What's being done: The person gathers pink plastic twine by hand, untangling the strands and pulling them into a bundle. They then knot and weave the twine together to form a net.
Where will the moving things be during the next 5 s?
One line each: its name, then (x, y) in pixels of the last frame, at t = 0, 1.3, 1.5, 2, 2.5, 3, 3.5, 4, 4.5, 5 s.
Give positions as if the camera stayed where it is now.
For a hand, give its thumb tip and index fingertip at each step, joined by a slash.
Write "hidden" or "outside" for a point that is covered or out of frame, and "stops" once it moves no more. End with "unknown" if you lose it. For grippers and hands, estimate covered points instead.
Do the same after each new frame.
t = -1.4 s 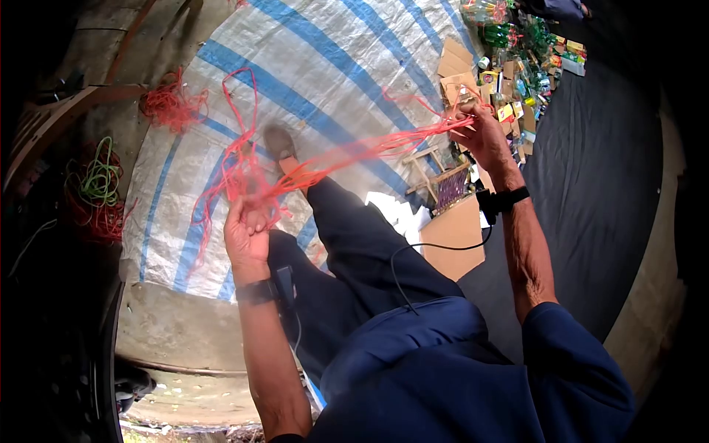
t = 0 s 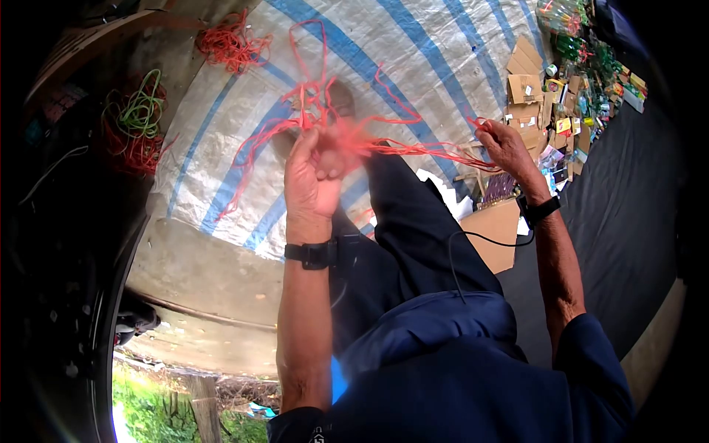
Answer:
bundle of pink plastic twine: (349, 135) (322, 121) (320, 124) (324, 127) (331, 126) (320, 131) (320, 132) (310, 129) (279, 138) (255, 154)
left hand: (308, 128)/(317, 126) (322, 153)/(333, 150) (322, 157)/(332, 154) (318, 156)/(324, 152) (323, 149)/(333, 149) (346, 160)/(348, 170) (331, 156)/(333, 160) (317, 154)/(322, 153) (250, 196)/(254, 192) (235, 204)/(242, 196)
right hand: (480, 129)/(482, 131) (342, 135)/(343, 142) (334, 138)/(337, 140) (365, 123)/(353, 122) (366, 128)/(354, 123) (368, 134)/(359, 128) (368, 140)/(356, 130) (390, 126)/(381, 130) (568, 104)/(560, 97) (604, 126)/(598, 120)

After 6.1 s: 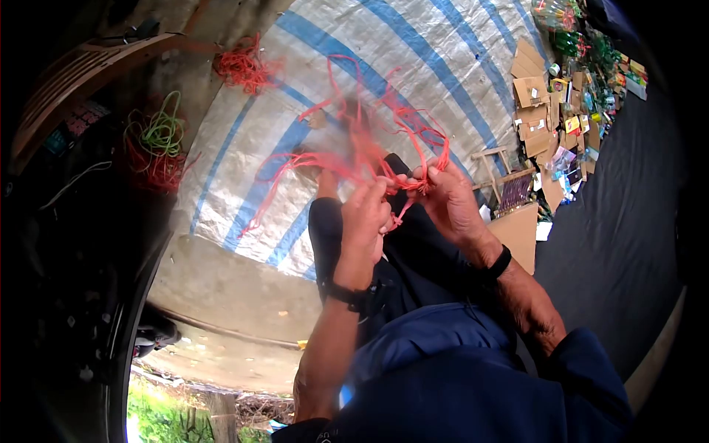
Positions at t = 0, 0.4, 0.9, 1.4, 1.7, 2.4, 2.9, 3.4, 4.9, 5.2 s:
bundle of pink plastic twine: (388, 181) (387, 184) (388, 192) (364, 174) (326, 160) (351, 166) (364, 195) (379, 191) (363, 92) (366, 116)
left hand: (381, 179)/(390, 181) (377, 182)/(388, 182) (345, 190)/(352, 194) (334, 179)/(343, 181) (322, 184)/(334, 180) (340, 194)/(350, 193) (345, 200)/(354, 201) (344, 202)/(354, 201) (294, 227)/(296, 218) (312, 199)/(319, 196)
right hand: (435, 165)/(427, 161) (434, 160)/(424, 160) (499, 105)/(492, 110) (571, 91)/(565, 98) (553, 80)/(544, 92) (380, 138)/(370, 148) (413, 111)/(403, 118) (431, 113)/(415, 117) (550, 88)/(534, 91) (621, 127)/(603, 130)

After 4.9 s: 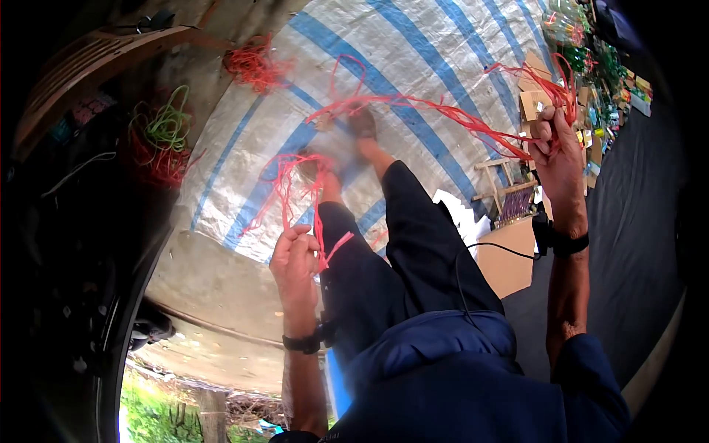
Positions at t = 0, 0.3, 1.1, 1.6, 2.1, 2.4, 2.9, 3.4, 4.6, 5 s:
bundle of pink plastic twine: (382, 102) (387, 128) (379, 205) (326, 223) (331, 231) (410, 225) (507, 221) (463, 212) (567, 117) (573, 87)
left hand: (303, 231)/(306, 223) (324, 205)/(330, 202) (345, 162)/(359, 164) (252, 202)/(268, 202) (211, 213)/(220, 216) (219, 204)/(230, 204) (298, 180)/(309, 183) (267, 146)/(277, 150) (464, 77)/(466, 84) (509, 81)/(511, 89)
right hand: (562, 110)/(547, 112) (628, 154)/(611, 157) (614, 235)/(602, 262) (582, 205)/(576, 212) (580, 214)/(576, 219) (582, 199)/(578, 204) (596, 207)/(592, 211) (576, 235)/(570, 238) (601, 136)/(597, 143) (598, 83)/(594, 85)

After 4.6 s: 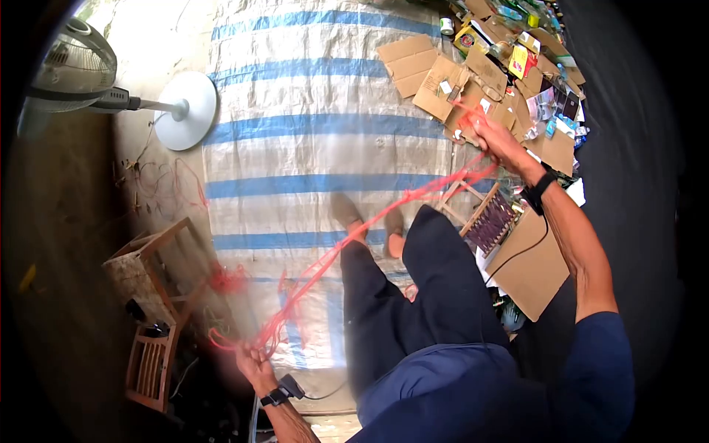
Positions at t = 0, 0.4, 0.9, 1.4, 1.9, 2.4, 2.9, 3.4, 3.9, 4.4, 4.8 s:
bundle of pink plastic twine: (349, 238) (340, 169) (363, 176) (372, 184) (374, 193) (396, 185) (392, 173) (386, 170) (386, 170) (410, 173) (434, 184)
left hand: (239, 339)/(242, 341) (254, 315)/(262, 314) (350, 220)/(358, 215) (368, 206)/(378, 204) (376, 199)/(386, 196) (397, 186)/(406, 181) (386, 172)/(396, 166) (371, 171)/(378, 164) (365, 180)/(372, 174) (404, 194)/(394, 179) (414, 192)/(418, 184)
right hand: (476, 121)/(479, 138) (406, 39)/(410, 47) (483, 191)/(466, 181) (496, 264)/(489, 253) (500, 249)/(498, 246) (559, 221)/(554, 222) (495, 123)/(495, 128) (462, 152)/(456, 142) (469, 145)/(461, 135) (481, 151)/(472, 142) (495, 156)/(493, 148)

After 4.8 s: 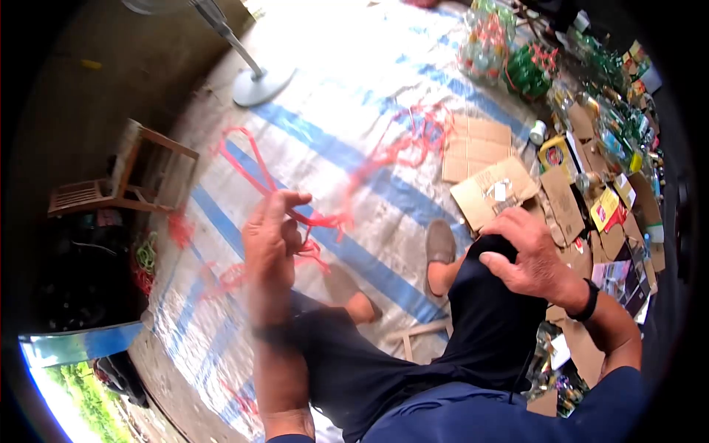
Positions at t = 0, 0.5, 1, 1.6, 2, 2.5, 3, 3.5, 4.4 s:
bundle of pink plastic twine: (330, 219) (331, 225) (358, 200) (367, 202) (372, 191) (382, 190) (383, 184) (380, 191) (386, 192)
left hand: (276, 191)/(299, 193) (312, 206)/(332, 213) (359, 209)/(371, 216) (367, 233)/(379, 237) (366, 227)/(376, 231) (380, 229)/(389, 236) (376, 227)/(385, 230) (373, 233)/(384, 239) (378, 227)/(388, 237)
right hand: (492, 253)/(494, 232) (478, 251)/(483, 230) (406, 186)/(405, 180) (392, 85)/(392, 104) (415, 71)/(411, 99) (417, 123)/(417, 112) unknown

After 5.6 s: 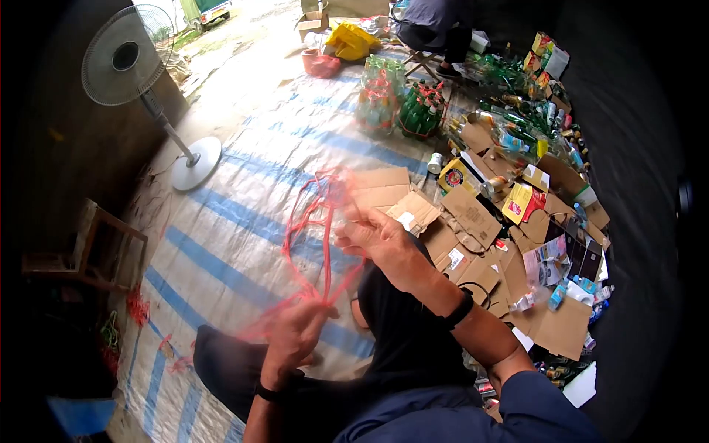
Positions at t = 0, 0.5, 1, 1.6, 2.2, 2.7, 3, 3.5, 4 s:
bundle of pink plastic twine: (316, 266) (304, 297) (292, 300) (286, 298) (284, 300) (288, 300) (285, 314) stops
left hand: (325, 310)/(331, 310) (316, 306)/(323, 310) (279, 296)/(284, 291) (265, 316)/(270, 290) (279, 331)/(292, 313) (286, 332)/(292, 306) (286, 329)/(281, 302) (277, 325)/(281, 311) (282, 330)/(286, 316)
right hand: (350, 220)/(342, 217) (361, 209)/(356, 233) (338, 214)/(327, 229) (300, 301)/(295, 312) (289, 309)/(278, 317) (291, 308)/(294, 318) (294, 305)/(307, 316) (296, 311)/(297, 320) (296, 306)/(299, 314)

